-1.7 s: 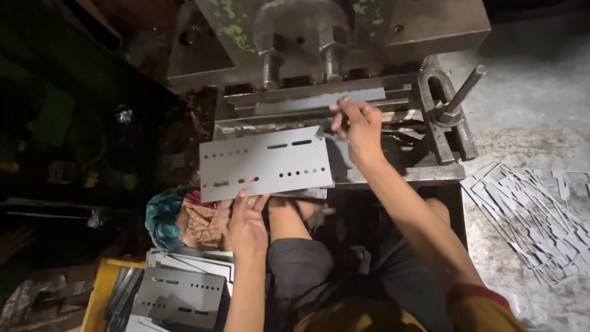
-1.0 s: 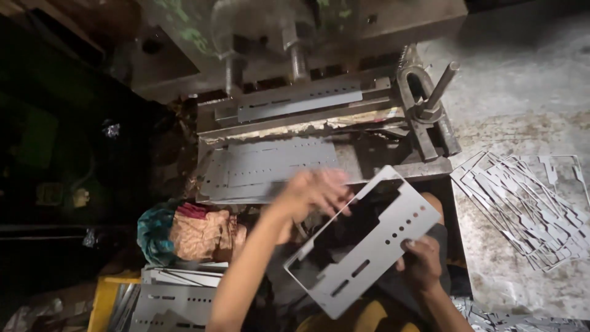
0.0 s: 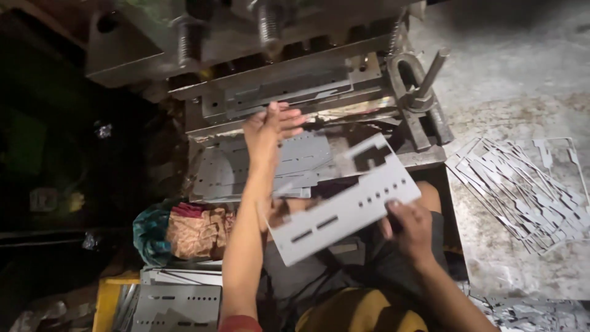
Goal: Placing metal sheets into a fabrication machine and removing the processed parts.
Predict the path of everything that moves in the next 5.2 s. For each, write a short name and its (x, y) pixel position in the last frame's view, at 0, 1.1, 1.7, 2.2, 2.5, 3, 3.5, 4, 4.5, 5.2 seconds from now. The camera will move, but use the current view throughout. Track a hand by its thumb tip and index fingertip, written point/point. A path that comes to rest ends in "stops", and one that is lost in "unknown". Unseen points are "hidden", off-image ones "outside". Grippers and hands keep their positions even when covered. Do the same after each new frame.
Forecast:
perforated gray metal sheet: (289, 96) (315, 148) (528, 188) hidden hidden hidden hidden hidden hidden hidden
perforated gray metal sheet: (339, 199) (284, 102) (302, 96) (302, 96) (302, 96) (302, 96) (328, 150) (447, 206) (510, 206) (496, 211)
left hand: (272, 103)/(283, 103) (272, 151)/(263, 122) (298, 109)/(301, 100) (281, 142)/(284, 136) (288, 144)/(292, 136) (288, 137)/(294, 130) (303, 170)/(307, 152) (318, 211)/(315, 199) (297, 67)/(280, 75) (263, 17)/(268, 6)
right hand: (395, 203)/(385, 214) (386, 149)/(372, 160) outside/(570, 261) (589, 249)/(563, 255) (582, 249)/(558, 250) (589, 250)/(569, 250) (439, 210)/(417, 199) (507, 234)/(489, 216) (562, 256)/(547, 245) (547, 250)/(530, 247)

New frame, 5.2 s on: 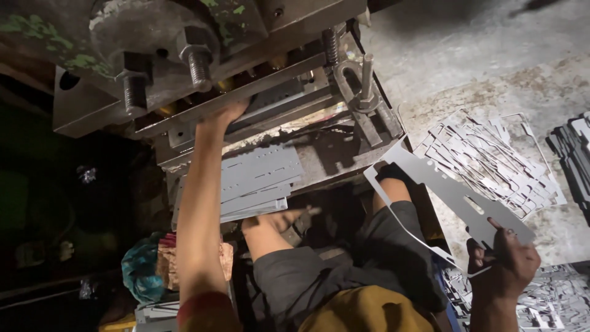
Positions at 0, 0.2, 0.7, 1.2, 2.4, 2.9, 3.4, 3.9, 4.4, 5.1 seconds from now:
perforated gray metal sheet: (450, 203) (446, 206) (444, 209) (449, 209) (451, 209) (450, 210) (543, 191) (583, 188) (528, 180) (471, 172)
perforated gray metal sheet: (242, 174) (242, 174) (242, 174) (242, 174) (242, 174) (242, 174) (242, 174) (234, 181) (132, 195) (234, 115)
left hand: (202, 58)/(206, 48) (210, 76)/(224, 70) (248, 112)/(236, 122) (223, 78)/(236, 78) (209, 112)/(204, 101) (211, 114)/(201, 103) (246, 194)/(240, 170) (235, 214)/(237, 180) (203, 235)/(198, 219) (248, 134)/(263, 135)
right hand: (508, 231)/(494, 230) (508, 232)/(492, 229) (500, 231)/(489, 227) (509, 236)/(495, 235) (507, 236)/(496, 233) (507, 235)/(496, 234) outside/(588, 234) outside (431, 231)/(441, 217) (362, 227)/(357, 219)

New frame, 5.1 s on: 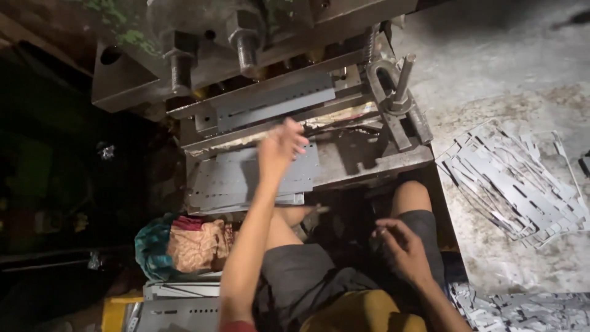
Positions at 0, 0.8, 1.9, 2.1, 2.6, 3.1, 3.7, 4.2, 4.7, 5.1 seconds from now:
perforated gray metal sheet: (276, 101) (276, 101) (371, 211) (387, 216) (366, 217) (367, 237) (239, 190) (279, 100) (283, 91) (283, 91)
perforated gray metal sheet: (254, 173) (254, 173) (252, 171) (215, 166) (279, 105) (279, 105) (279, 105) (367, 239) (381, 214) (275, 189)
left hand: (284, 128)/(296, 131) (290, 200)/(274, 158) (239, 166)/(238, 155) (228, 186)/(231, 184) (289, 119)/(308, 134) (335, 218)/(353, 199) (226, 217)/(223, 195) (274, 109)/(290, 112) (342, 224)/(362, 203) (253, 214)/(255, 183)
right hand: (384, 232)/(378, 224) (382, 234)/(376, 228) (429, 226)/(415, 248) (435, 237)/(420, 261) (420, 233)/(408, 246) (390, 181)/(378, 187) (302, 109)/(295, 118) (414, 241)/(406, 246) (420, 189)/(403, 187) (339, 132)/(329, 128)

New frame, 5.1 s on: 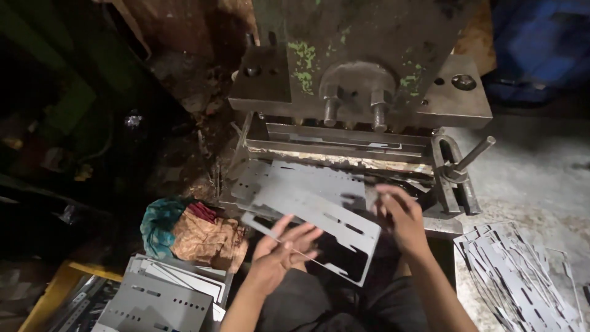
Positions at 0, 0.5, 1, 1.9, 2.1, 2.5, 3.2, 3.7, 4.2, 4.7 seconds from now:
perforated gray metal sheet: (350, 141) (386, 210) (521, 299) hidden hidden hidden hidden hidden hidden hidden
perforated gray metal sheet: (312, 224) (339, 161) (343, 152) (345, 155) (366, 224) (522, 301) hidden hidden hidden hidden
perforated gray metal sheet: (290, 184) (290, 184) (290, 184) (284, 205) (319, 180) (360, 149) (360, 149) (360, 149) (372, 243) (391, 303)
perforated gray metal sheet: hidden hidden hidden hidden hidden (294, 197) (302, 187) (233, 215) (343, 157) (346, 152)
left hand: (291, 240)/(295, 212) (321, 180)/(323, 158) (357, 227)/(349, 197) (265, 226)/(270, 217) (296, 202)/(302, 200) (338, 180)/(340, 178) (335, 196)/(328, 179) (228, 231)/(225, 228) (323, 168)/(328, 171) (382, 268)/(396, 276)
right hand: (386, 195)/(376, 188) (430, 231)/(417, 241) outside (390, 166)/(374, 169) (407, 257)/(409, 252) outside (400, 282)/(390, 274) (381, 211)/(371, 204) (428, 277)/(411, 287) (444, 309)/(427, 311)

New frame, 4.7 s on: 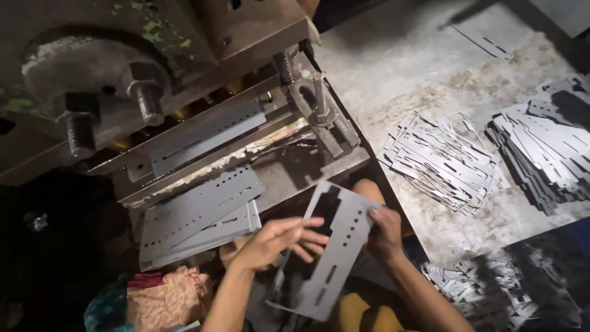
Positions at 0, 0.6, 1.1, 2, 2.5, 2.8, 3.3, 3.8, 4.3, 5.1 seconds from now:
perforated gray metal sheet: (323, 251) (246, 233) (193, 246) (207, 142) (216, 148) (334, 202) (434, 164) hidden hidden hidden
perforated gray metal sheet: (208, 138) (208, 138) (208, 138) (321, 244) (204, 218) (218, 126) (217, 134) (213, 139) (400, 172) (425, 164)
perforated gray metal sheet: (203, 208) (203, 208) (203, 208) (203, 208) (203, 208) (203, 208) (195, 194) (163, 235) (208, 135) (208, 135)
perforated gray metal sheet: hidden hidden hidden hidden hidden hidden hidden hidden (193, 223) (187, 210)
left hand: (299, 227)/(320, 222) (225, 259)/(232, 231) (183, 274)/(178, 249) (286, 235)/(307, 218) (192, 248)/(183, 223) (200, 147)/(218, 144) (243, 181)/(230, 164) (168, 258)/(164, 247) (200, 153)/(222, 153) (196, 216)/(202, 195)
right hand: (375, 218)/(365, 228) (337, 192)/(325, 201) (250, 143)/(240, 147) (350, 208)/(348, 217) (261, 142)/(252, 155) (386, 204)/(378, 210) (400, 201)/(394, 196) (242, 128)/(234, 132) (453, 220)/(440, 218) (348, 203)/(331, 215)

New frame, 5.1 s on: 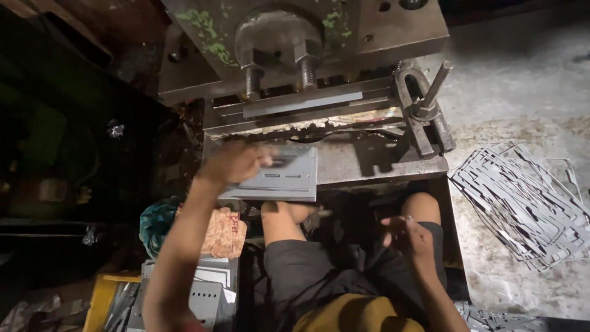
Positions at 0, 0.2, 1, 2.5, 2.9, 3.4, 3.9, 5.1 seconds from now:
perforated gray metal sheet: (303, 104) (303, 104) (366, 235) (312, 104) (303, 112) (395, 212) (526, 212) hidden
perforated gray metal sheet: (258, 166) (219, 163) (305, 101) (345, 231) (286, 185) (310, 104) (306, 108) (486, 203)
perforated gray metal sheet: hidden (265, 171) (265, 171) (265, 171) (265, 171) (265, 171) (265, 171) (313, 100)
left hand: (262, 174)/(273, 158) (227, 179)/(227, 171) (318, 142)/(332, 147) (335, 205)/(353, 192) (258, 195)/(265, 174) (301, 109)/(317, 119) (275, 210)/(280, 151) (298, 112)/(305, 121)
right hand: (410, 216)/(386, 221) (363, 188)/(352, 189) (416, 247)/(404, 250) (392, 205)/(381, 218) (345, 108)/(334, 114) (466, 226)/(458, 248) (559, 273)/(535, 266) (556, 259)/(531, 271)

